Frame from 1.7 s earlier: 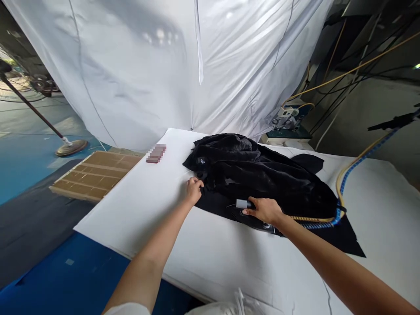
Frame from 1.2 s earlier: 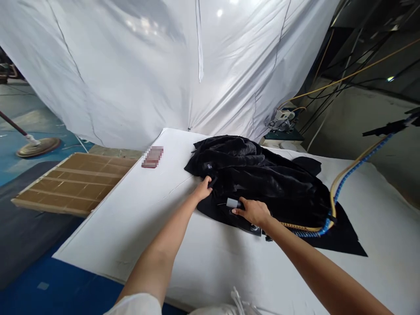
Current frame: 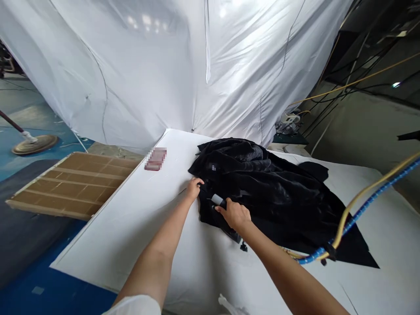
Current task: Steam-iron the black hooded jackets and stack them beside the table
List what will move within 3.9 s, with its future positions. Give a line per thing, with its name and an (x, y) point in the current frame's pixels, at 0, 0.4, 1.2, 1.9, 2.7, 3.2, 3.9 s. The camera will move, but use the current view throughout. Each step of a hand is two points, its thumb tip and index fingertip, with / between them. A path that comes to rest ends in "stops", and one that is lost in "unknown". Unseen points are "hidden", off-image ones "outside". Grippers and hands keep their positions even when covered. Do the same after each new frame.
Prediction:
steam iron with hose: (227, 219) (219, 204) (233, 211) (229, 209) (299, 252) (366, 271) hidden
left hand: (198, 186)/(204, 183) (186, 184)/(192, 177) (182, 198)/(188, 193) (187, 192)/(192, 186) (254, 203)/(260, 203) (292, 226)/(300, 228) (249, 235)/(256, 226)
right hand: (217, 206)/(226, 206) (208, 186)/(217, 189) (220, 195)/(229, 198) (216, 193)/(225, 195) (302, 238)/(306, 239) (376, 252)/(380, 258) unknown

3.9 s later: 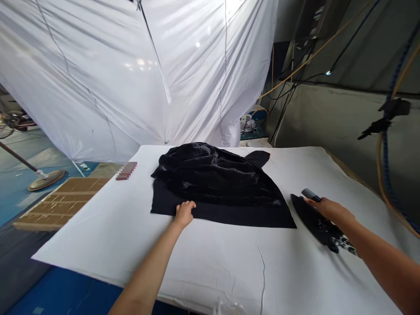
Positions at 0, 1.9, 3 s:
black hooded jacket: (215, 184) (212, 166) (239, 191)
left hand: (186, 214)/(196, 208) (194, 176)/(198, 171) (205, 191)/(203, 182)

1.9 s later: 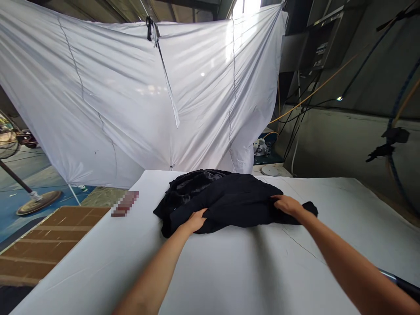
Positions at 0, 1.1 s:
black hooded jacket: (226, 201) (265, 242)
left hand: (206, 218)/(210, 210) (223, 244)/(218, 226)
right hand: (278, 205)/(271, 198) (332, 229)/(329, 213)

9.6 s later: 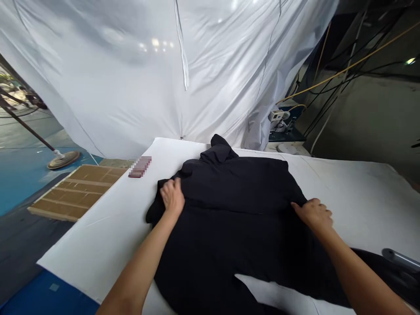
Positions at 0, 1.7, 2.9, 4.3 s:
black hooded jacket: (236, 219) (232, 212) (234, 214) (221, 205)
left hand: (183, 193)/(181, 181) (204, 200)/(201, 188) (198, 193)/(212, 189) (195, 178)/(193, 170)
right hand: (291, 200)/(305, 197) (294, 180)/(296, 182) (262, 194)/(264, 187) (234, 178)/(238, 170)

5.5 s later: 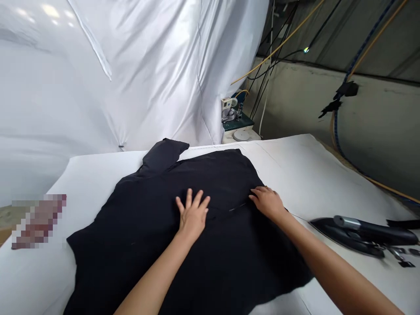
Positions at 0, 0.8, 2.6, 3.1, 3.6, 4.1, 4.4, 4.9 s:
steam iron with hose: (358, 236) (358, 236) (369, 238) (233, 204) (252, 176) (227, 161) (238, 156) (182, 167)
left hand: (206, 210)/(208, 197) (240, 203)/(240, 191) (224, 204)/(223, 191) (162, 212)/(158, 199) (159, 210)/(159, 199) (161, 193)/(158, 180) (163, 192)/(160, 179) (90, 213)/(85, 212)
right hand: (251, 192)/(251, 189) (260, 195)/(257, 185) (334, 216)/(341, 220) (211, 197)/(218, 190) (238, 164)/(248, 164) (212, 154)/(222, 154) (226, 146)/(235, 146) (169, 160)/(181, 156)

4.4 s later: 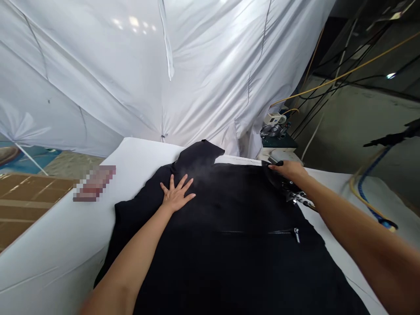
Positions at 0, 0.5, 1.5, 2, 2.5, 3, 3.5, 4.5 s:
steam iron with hose: (283, 181) (224, 176) (168, 184) (255, 213) (214, 185) (232, 225) (211, 237) (175, 239)
left hand: (194, 194)/(193, 179) (132, 192)/(127, 190) (128, 217)/(124, 223) (129, 223)/(116, 219) (126, 226)/(131, 221) (123, 230)/(129, 223) (127, 232)/(134, 219) (101, 260)/(98, 268)
right hand: (269, 166)/(279, 169) (210, 166)/(220, 164) (156, 181)/(170, 175) (239, 198)/(250, 196) (200, 174)/(213, 172) (217, 214)/(228, 208) (200, 232)/(210, 222) (172, 239)/(180, 226)

